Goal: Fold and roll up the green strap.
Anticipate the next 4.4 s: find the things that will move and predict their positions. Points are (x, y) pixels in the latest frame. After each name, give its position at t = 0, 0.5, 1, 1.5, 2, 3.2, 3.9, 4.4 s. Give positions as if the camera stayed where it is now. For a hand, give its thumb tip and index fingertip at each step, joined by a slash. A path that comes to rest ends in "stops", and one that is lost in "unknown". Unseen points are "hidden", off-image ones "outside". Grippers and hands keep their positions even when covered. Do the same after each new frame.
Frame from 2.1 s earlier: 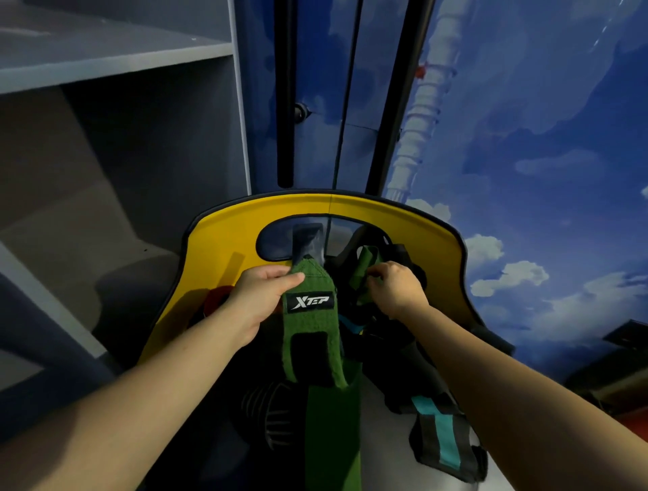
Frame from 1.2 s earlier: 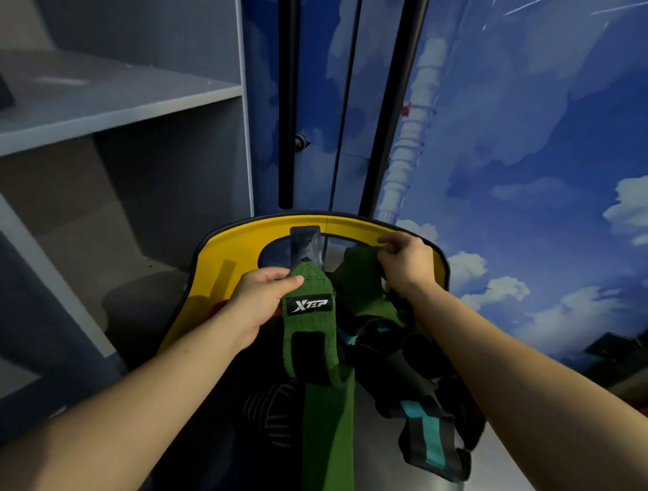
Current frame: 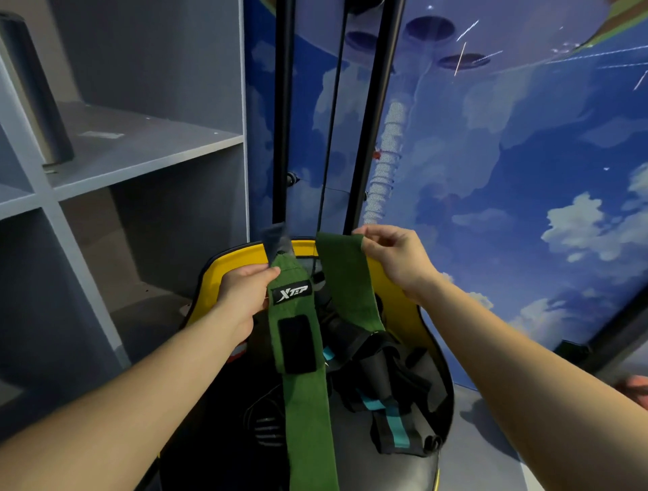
green XTEP wrist strap: (304, 377) (305, 379) (305, 376) (305, 373) (303, 366) (286, 350) (285, 359) (283, 362)
green XTEP wrist strap: (348, 277) (339, 288) (343, 285) (343, 272) (330, 271) (354, 243) (346, 243) (349, 257)
left hand: (282, 267)/(275, 263) (290, 271)/(282, 268) (286, 266)/(283, 260) (288, 259)/(284, 254) (290, 253)/(299, 250) (285, 229)/(274, 221) (321, 273)/(321, 260) (333, 277)/(327, 267)
right hand: (362, 240)/(355, 237) (349, 255)/(347, 250) (344, 252)/(352, 256) (352, 261)/(348, 237) (337, 273)/(333, 249) (357, 211)/(353, 222) (337, 204)/(343, 216) (360, 226)/(363, 231)

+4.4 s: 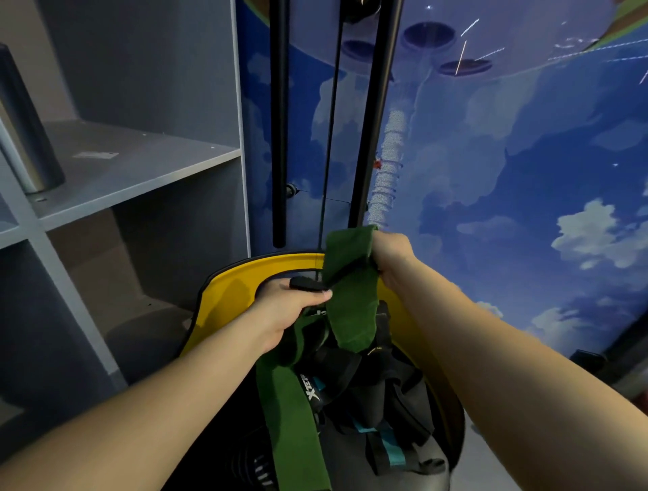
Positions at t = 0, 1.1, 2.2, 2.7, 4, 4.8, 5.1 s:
green XTEP wrist strap: (282, 390) (274, 386) (275, 383) (277, 371) (294, 373) outside outside
green XTEP wrist strap: (350, 275) (338, 280) (317, 286) (303, 265) (323, 229) (323, 219) (371, 94)
black and teal straps: (383, 403) (383, 403) (374, 380) (376, 377) (395, 463) stops
left hand: (333, 297)/(327, 286) (303, 265)/(304, 256) (313, 275)/(304, 270) (289, 247)/(276, 247) (302, 182)/(287, 182) (273, 215)/(298, 216) (289, 250)/(299, 236)
right hand: (361, 242)/(364, 247) (357, 270)/(350, 273) (355, 315)/(361, 303) (385, 307)/(389, 305) (350, 240)/(344, 239) (424, 264)/(355, 125) (405, 113)/(423, 140)

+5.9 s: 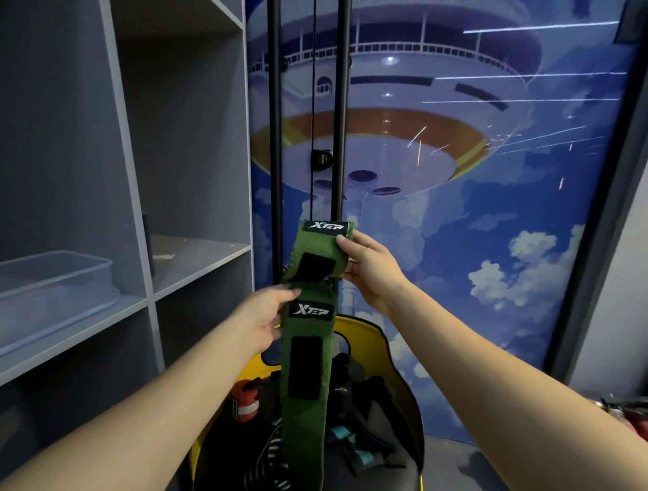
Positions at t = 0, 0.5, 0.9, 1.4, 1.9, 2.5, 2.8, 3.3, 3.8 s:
green XTEP wrist strap: (305, 400) (300, 403) (270, 386) (275, 378) (280, 355) hidden hidden hidden (305, 345)
green XTEP wrist strap: (318, 255) (342, 258) (323, 257) (372, 313) (349, 348) (316, 339) (322, 342) stops
left hand: (300, 296)/(304, 288) (299, 303)/(305, 293) (276, 278)/(289, 270) (275, 277)/(277, 268) (284, 242)/(278, 238) (287, 239)/(294, 233) (288, 243)/(299, 235) (299, 239)/(298, 232) (296, 230)/(312, 224)
right hand: (337, 240)/(328, 235) (364, 217)/(361, 209) (380, 196)/(380, 186) (368, 210)/(363, 214) (348, 242)/(346, 239) (326, 228)/(323, 226) (330, 233)/(330, 226) (326, 229)/(343, 225) (314, 231)/(313, 224)

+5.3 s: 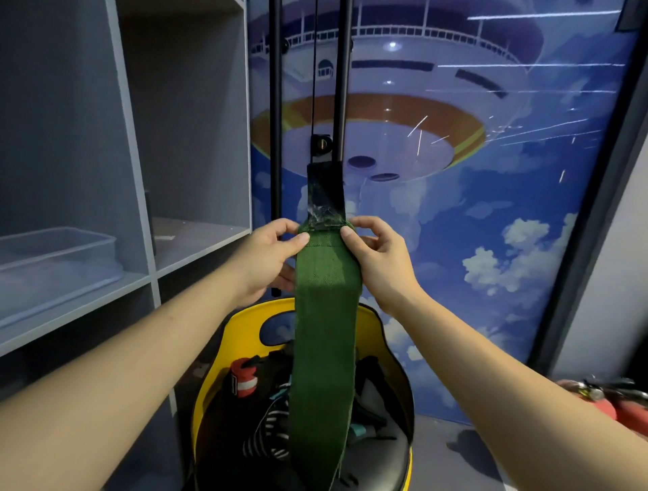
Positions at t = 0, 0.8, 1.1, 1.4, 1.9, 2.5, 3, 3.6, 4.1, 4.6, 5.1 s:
green XTEP wrist strap: (324, 344) (302, 413) (300, 397) (301, 396) (304, 401) (306, 436) stops
green XTEP wrist strap: hidden hidden hidden hidden hidden (325, 479) outside (307, 442) stops
left hand: (307, 236)/(310, 240) (292, 334)/(286, 332) (289, 331)/(285, 329) (282, 331)/(282, 328) (284, 337)/(282, 328) (287, 359)/(288, 354) (280, 440)/(287, 431) outside outside outside outside
right hand: (340, 225)/(342, 224) (309, 332)/(313, 332) (308, 326)/(308, 327) (305, 330)/(307, 325) (304, 336)/(306, 329) (308, 356)/(307, 348) (316, 437)/(314, 428) outside outside outside outside

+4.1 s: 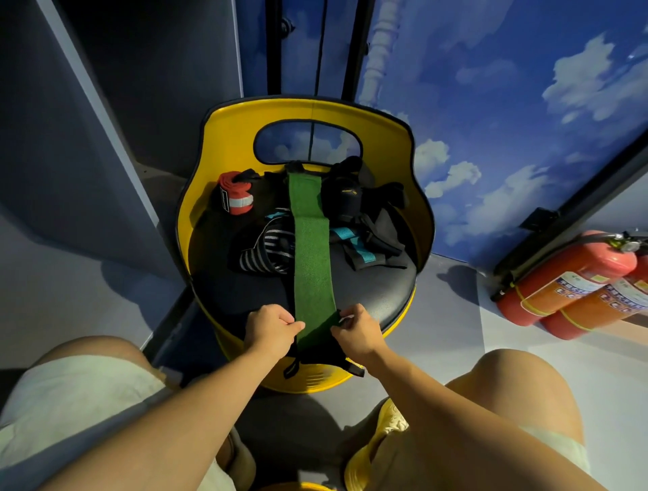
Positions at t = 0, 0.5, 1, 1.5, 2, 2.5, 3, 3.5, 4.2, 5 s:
green XTEP wrist strap: (313, 258) (314, 259) (314, 256) (315, 256) (316, 254) (315, 255) (315, 255) (315, 251) (314, 248) (313, 242)
green XTEP wrist strap: (315, 262) (316, 263) (317, 260) (318, 260) (318, 258) (318, 258) (318, 258) (317, 254) (316, 250) (315, 244)
left hand: (303, 321)/(294, 326) (306, 341)/(296, 336) (308, 340)/(304, 334) (322, 338)/(314, 338) (313, 334)/(314, 332) (315, 326)/(310, 328) (314, 352)/(313, 334) (312, 321)/(313, 317) (310, 320)/(305, 304) (301, 297)/(295, 292)
right hand: (335, 328)/(342, 316) (338, 335)/(339, 332) (326, 341)/(332, 335) (330, 336)/(331, 334) (336, 333)/(335, 332) (331, 334)/(336, 332) (338, 341)/(338, 330) (333, 328)/(333, 318) (335, 313)/(335, 301) (337, 304)/(333, 289)

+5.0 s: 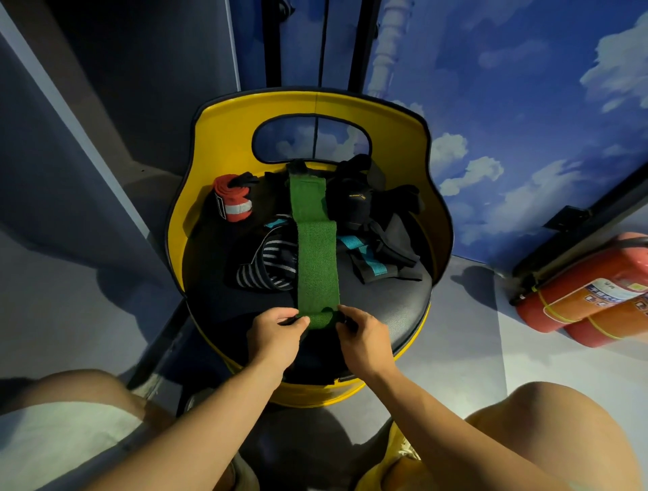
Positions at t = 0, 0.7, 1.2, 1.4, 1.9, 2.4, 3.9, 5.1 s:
left hand: (304, 317)/(297, 310) (310, 305)/(301, 311) (303, 334)/(303, 317) (304, 329)/(302, 313) (303, 319)/(296, 304) (304, 314)/(298, 308) (306, 305)/(302, 291) (307, 320)/(303, 297)
right hand: (343, 324)/(340, 306) (337, 308)/(339, 310) (339, 334)/(335, 311) (341, 332)/(342, 314) (342, 312)/(348, 317) (335, 318)/(340, 309) (336, 314)/(340, 295) (341, 321)/(346, 301)

